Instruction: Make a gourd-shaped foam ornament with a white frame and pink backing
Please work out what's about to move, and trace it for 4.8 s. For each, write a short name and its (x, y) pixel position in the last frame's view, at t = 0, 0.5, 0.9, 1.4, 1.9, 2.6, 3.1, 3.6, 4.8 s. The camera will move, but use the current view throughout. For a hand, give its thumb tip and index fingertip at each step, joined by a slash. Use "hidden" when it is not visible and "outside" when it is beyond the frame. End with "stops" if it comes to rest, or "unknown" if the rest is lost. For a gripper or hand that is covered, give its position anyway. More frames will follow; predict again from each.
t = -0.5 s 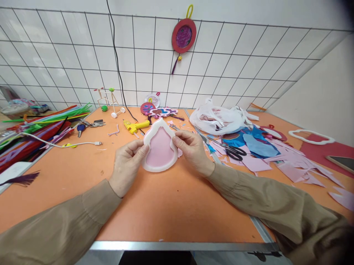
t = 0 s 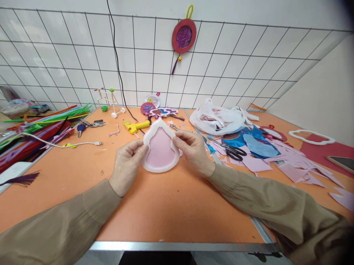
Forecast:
left hand: (153, 144)/(153, 146) (152, 144)/(152, 147) (150, 141)/(149, 147) (152, 143)/(151, 146) (139, 134)/(150, 148) (157, 147)/(158, 146) (157, 147)/(156, 153) (156, 147)/(155, 154) (151, 152)/(158, 153)
right hand: (172, 138)/(169, 139) (173, 137)/(169, 139) (174, 138)/(172, 146) (170, 142)/(173, 148) (172, 138)/(173, 144) (172, 137)/(174, 143) (171, 138)/(174, 144) stops

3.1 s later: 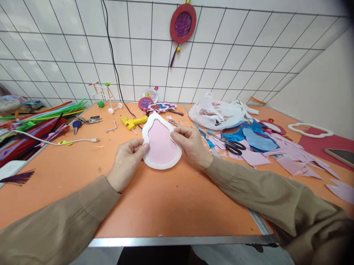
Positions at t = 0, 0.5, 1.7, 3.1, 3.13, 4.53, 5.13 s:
gourd-shaped foam ornament with white frame and pink backing: (161, 142) (161, 143) (161, 148) (158, 144) (158, 146) (178, 103) (167, 98)
black-handled scissors: (176, 124) (176, 124) (176, 124) (176, 124) (176, 124) (194, 116) (194, 75)
left hand: (155, 143)/(154, 149) (154, 143)/(153, 150) (149, 148)/(156, 149) (145, 134)/(149, 134) (144, 133)/(148, 132) (167, 87)/(164, 98) (154, 89)/(154, 96)
right hand: (170, 134)/(173, 140) (170, 134)/(172, 140) (166, 138)/(173, 142) (166, 134)/(171, 140) (165, 135)/(171, 140) (188, 123)/(187, 120) (198, 106)/(184, 107)

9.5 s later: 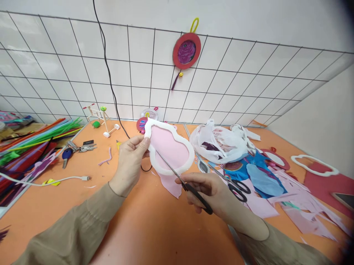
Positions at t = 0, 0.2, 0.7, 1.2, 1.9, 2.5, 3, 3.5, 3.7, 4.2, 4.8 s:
gourd-shaped foam ornament with white frame and pink backing: (170, 149) (170, 148) (170, 149) (171, 151) (172, 150) (171, 150) (171, 151) (166, 147) (166, 146) (174, 154) (176, 157)
black-handled scissors: (180, 180) (180, 180) (180, 182) (181, 182) (180, 183) (179, 182) (181, 181) (210, 173) (199, 157) (189, 189) (193, 191)
left hand: (152, 137)/(155, 142) (153, 137)/(156, 141) (153, 138)/(156, 143) (158, 139)/(160, 143) (157, 138)/(159, 142) (157, 139)/(157, 144) (157, 140)/(158, 144) (150, 133)/(149, 139) (150, 132)/(150, 136) (156, 138)/(155, 146) (158, 138)/(157, 147)
right hand: (182, 195)/(174, 187) (184, 199)/(175, 186) (182, 198)/(173, 185) (179, 198)/(174, 186) (176, 196)/(174, 194) (176, 197)/(185, 201) (182, 198)/(174, 187) (208, 192)/(197, 171) (197, 170)/(191, 164) (183, 180)/(185, 183) (185, 179)/(184, 180)

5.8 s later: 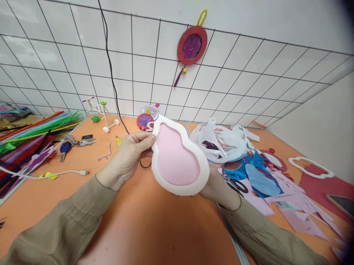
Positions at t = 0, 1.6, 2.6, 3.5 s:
gourd-shaped foam ornament with white frame and pink backing: (178, 158) (182, 154) (179, 149) (179, 149)

